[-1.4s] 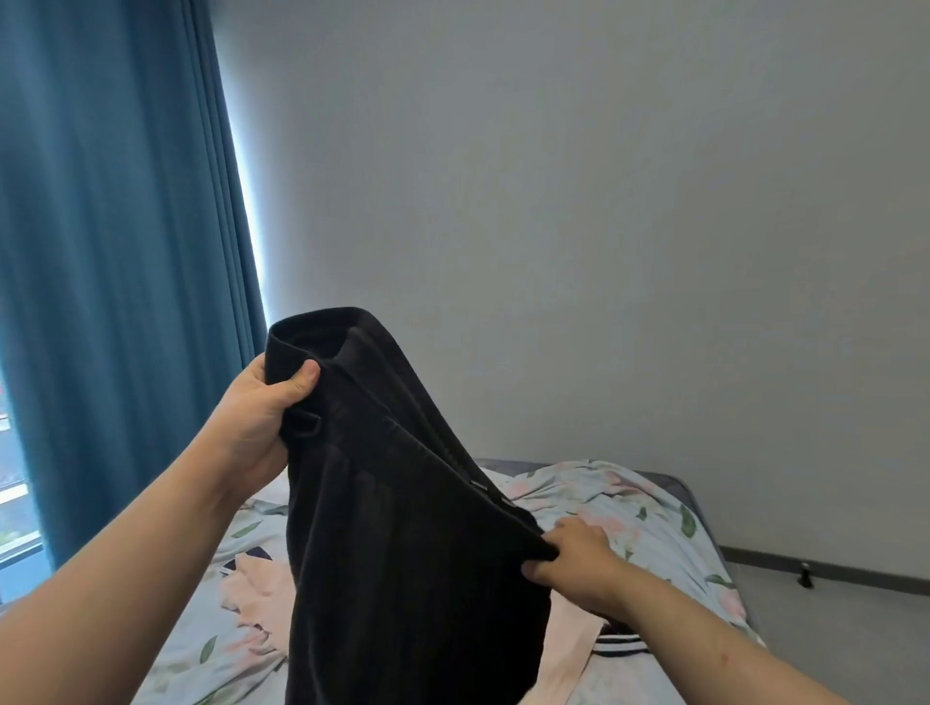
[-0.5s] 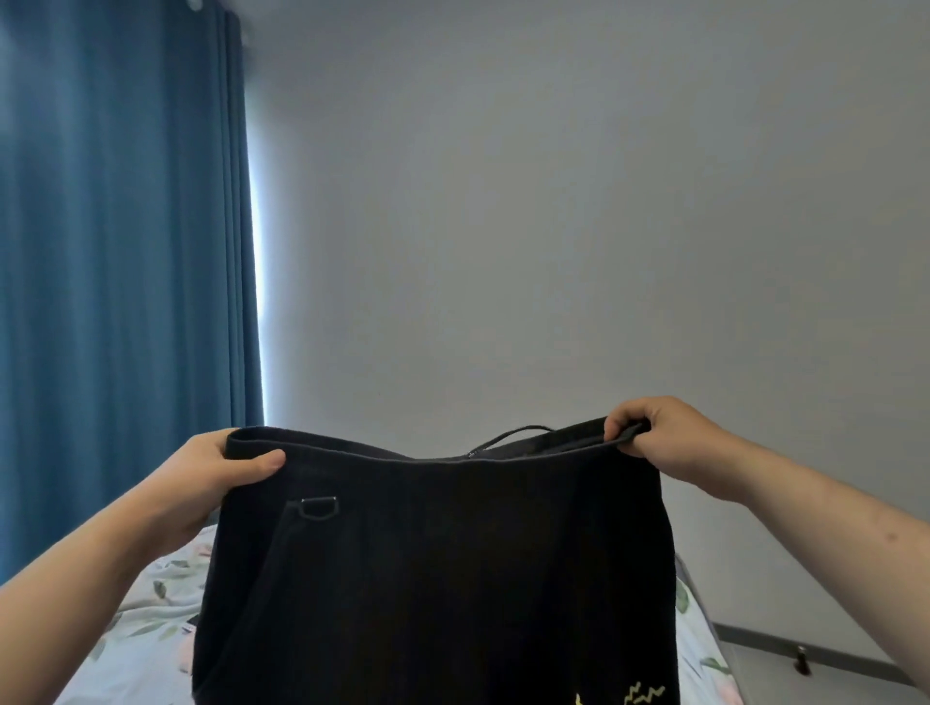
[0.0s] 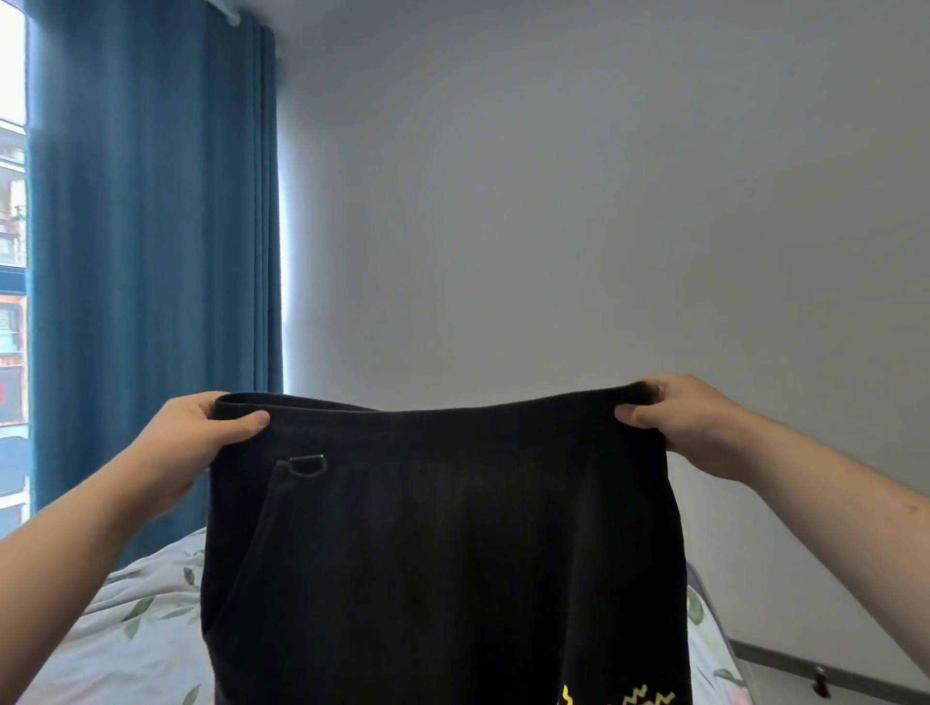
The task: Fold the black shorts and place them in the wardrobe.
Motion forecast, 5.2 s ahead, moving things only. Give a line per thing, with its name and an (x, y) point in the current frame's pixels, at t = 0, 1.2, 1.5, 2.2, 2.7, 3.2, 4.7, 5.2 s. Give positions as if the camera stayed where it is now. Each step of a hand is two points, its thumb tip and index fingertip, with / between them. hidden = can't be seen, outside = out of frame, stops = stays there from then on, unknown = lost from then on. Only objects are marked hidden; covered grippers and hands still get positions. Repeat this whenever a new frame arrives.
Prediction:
black shorts with yellow print: (448, 596) outside outside outside outside outside outside outside
left hand: (264, 422)/(268, 417) outside outside outside outside outside outside outside
right hand: (617, 414)/(605, 409) outside outside outside outside outside outside outside

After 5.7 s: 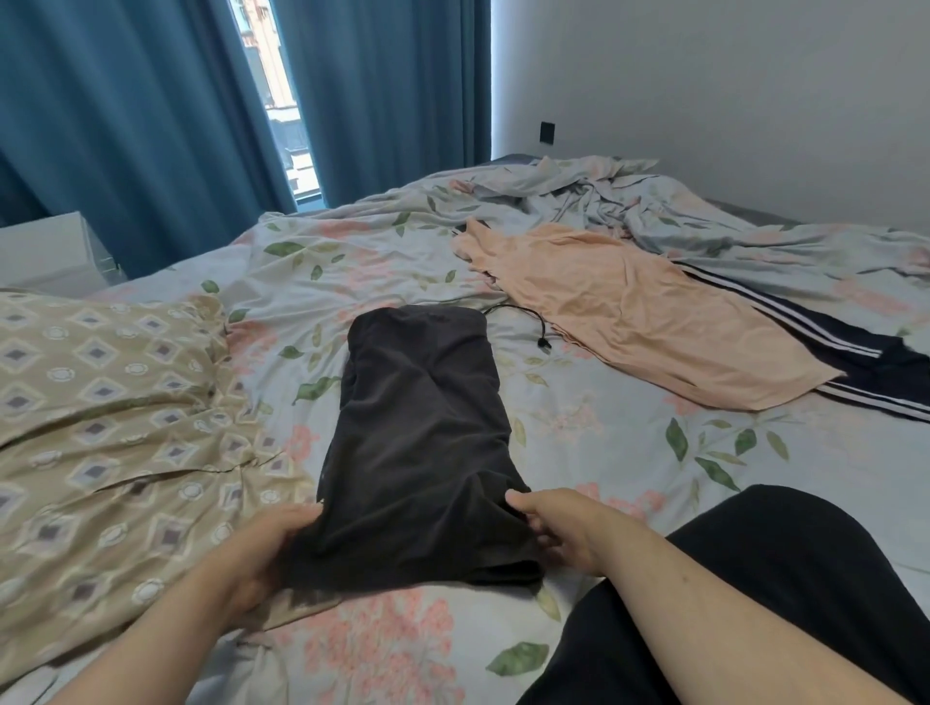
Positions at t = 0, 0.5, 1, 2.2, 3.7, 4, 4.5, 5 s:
black shorts with yellow print: (418, 458) (416, 456) (409, 475) (418, 517) (425, 416) (438, 413) (452, 541) (447, 503)
left hand: (334, 513)/(347, 518) (349, 500)/(361, 493) (270, 582)/(285, 558) (309, 604)/(293, 626) (296, 467)/(294, 449) (294, 436)/(304, 440) (366, 592)/(393, 545) (349, 427)/(356, 424)
right hand: (506, 496)/(513, 520) (524, 549)/(498, 539) (563, 583)/(562, 604) (497, 535)/(512, 551) (546, 447)/(545, 420) (588, 422)/(570, 417) (582, 521)/(558, 538) (557, 410)/(554, 419)

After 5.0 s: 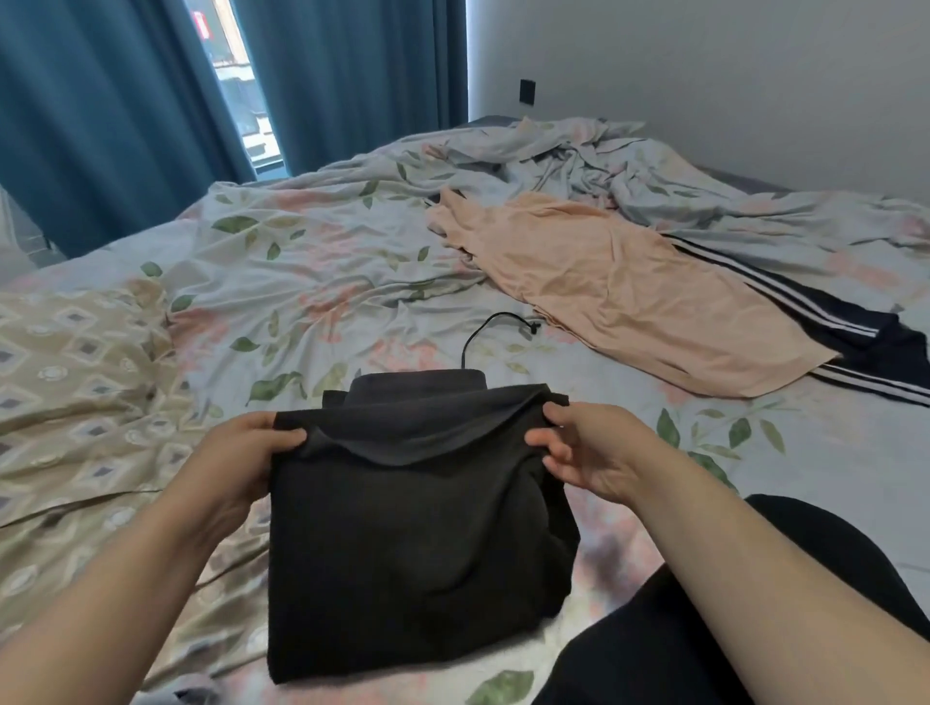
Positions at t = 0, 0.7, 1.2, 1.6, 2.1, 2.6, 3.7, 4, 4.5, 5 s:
black shorts with yellow print: (417, 523) (406, 473) (434, 494) (432, 486) (444, 502) (448, 600) (455, 592) (453, 590) (455, 601) (455, 604)
left hand: (302, 439)/(309, 436) (315, 551)/(288, 534) (330, 578)/(326, 573) (307, 537)/(311, 494) (324, 548)/(320, 542) (341, 538)/(347, 529) (431, 578)/(420, 521) (434, 582)/(421, 525) (400, 575)/(385, 521) (427, 617)/(400, 630)
right hand: (540, 412)/(537, 422) (482, 506)/(520, 461) (545, 536)/(539, 521) (560, 491)/(542, 449) (571, 513)/(575, 514) (567, 511)/(580, 522) (507, 481)/(519, 451) (496, 496)/(508, 500) (467, 555)/(468, 566) (481, 552)/(475, 565)

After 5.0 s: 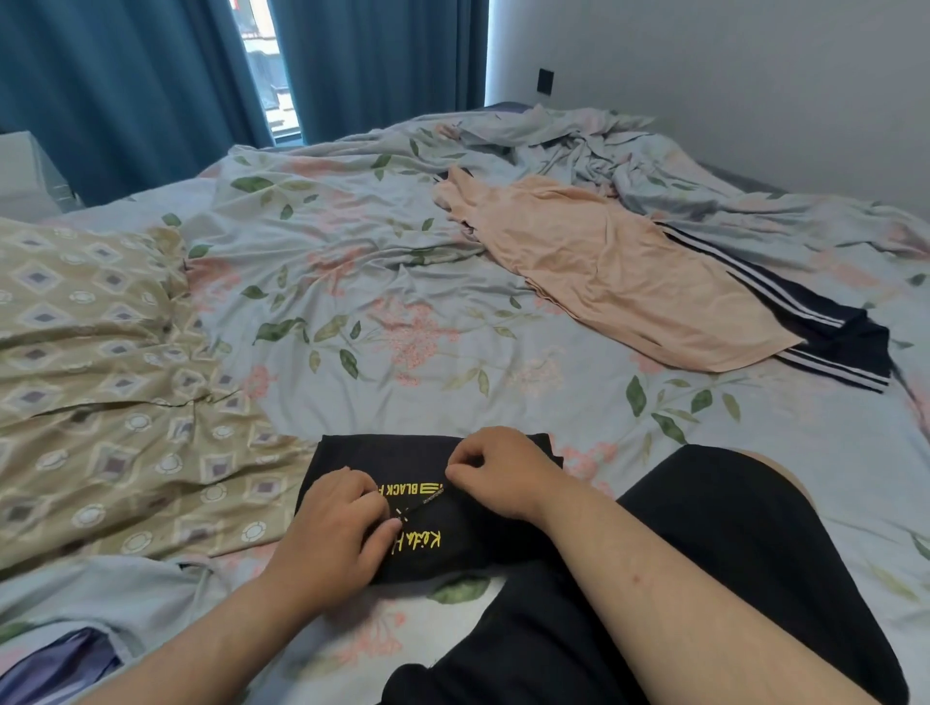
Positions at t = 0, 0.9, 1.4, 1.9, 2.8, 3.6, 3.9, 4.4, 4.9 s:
black shorts with yellow print: (424, 509) (421, 502) (476, 416) outside outside hidden hidden hidden hidden
left hand: (400, 516)/(375, 528) (414, 492)/(422, 500) (445, 350)/(456, 356) outside outside unknown
right hand: (450, 468)/(445, 479) (453, 448)/(484, 480) (494, 383)/(478, 400) outside outside unknown

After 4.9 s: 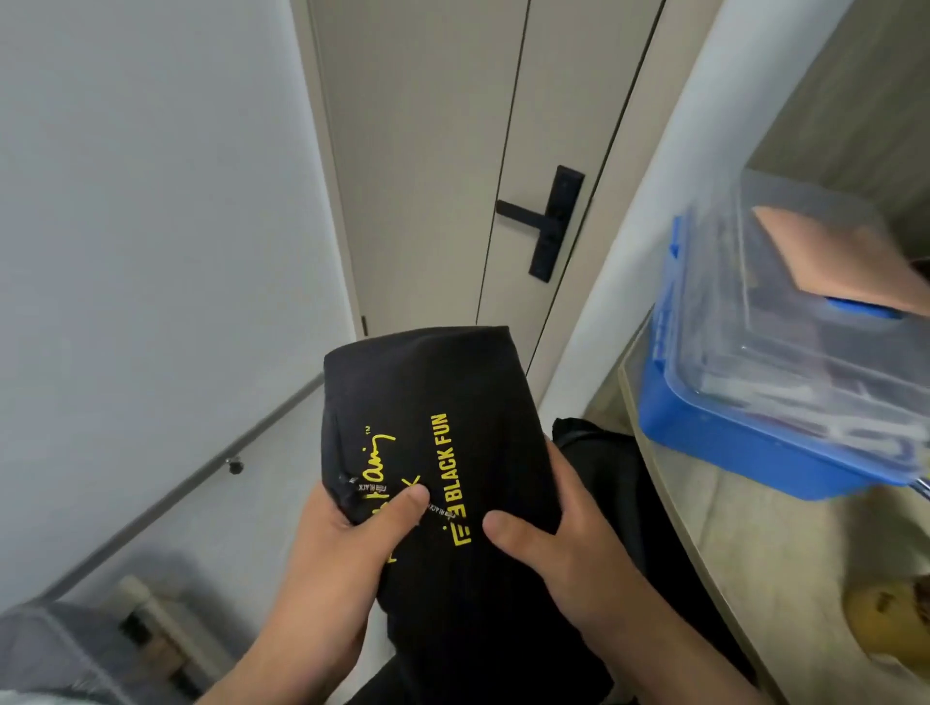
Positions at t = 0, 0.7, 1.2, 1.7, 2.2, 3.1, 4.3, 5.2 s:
black shorts with yellow print: (458, 516) (584, 617) outside hidden hidden hidden hidden hidden
left hand: (430, 505)/(421, 450) (560, 592)/(562, 544) outside outside unknown
right hand: (480, 524)/(483, 441) (591, 640)/(645, 562) outside unknown

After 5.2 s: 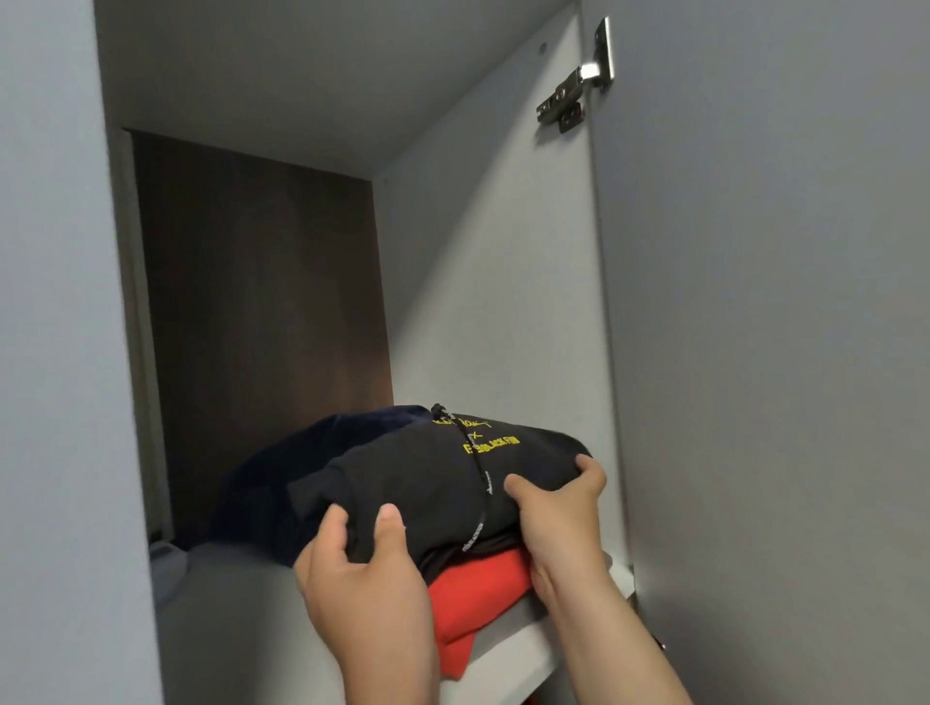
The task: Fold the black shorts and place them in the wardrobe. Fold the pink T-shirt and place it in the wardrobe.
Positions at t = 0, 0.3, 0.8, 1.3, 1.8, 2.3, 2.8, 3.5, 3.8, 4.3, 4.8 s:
black shorts with yellow print: (443, 480) (449, 488) (432, 503) (429, 519) (429, 519) (429, 519) hidden hidden hidden hidden hidden
left hand: (385, 507)/(335, 499) (444, 513)/(396, 455) (485, 567)/(424, 495) outside/(450, 609) (450, 666)/(411, 572) unknown
right hand: (503, 479)/(564, 456) (519, 455)/(548, 415) (486, 510)/(502, 468) (498, 557)/(495, 502) (499, 641)/(479, 575) outside unknown

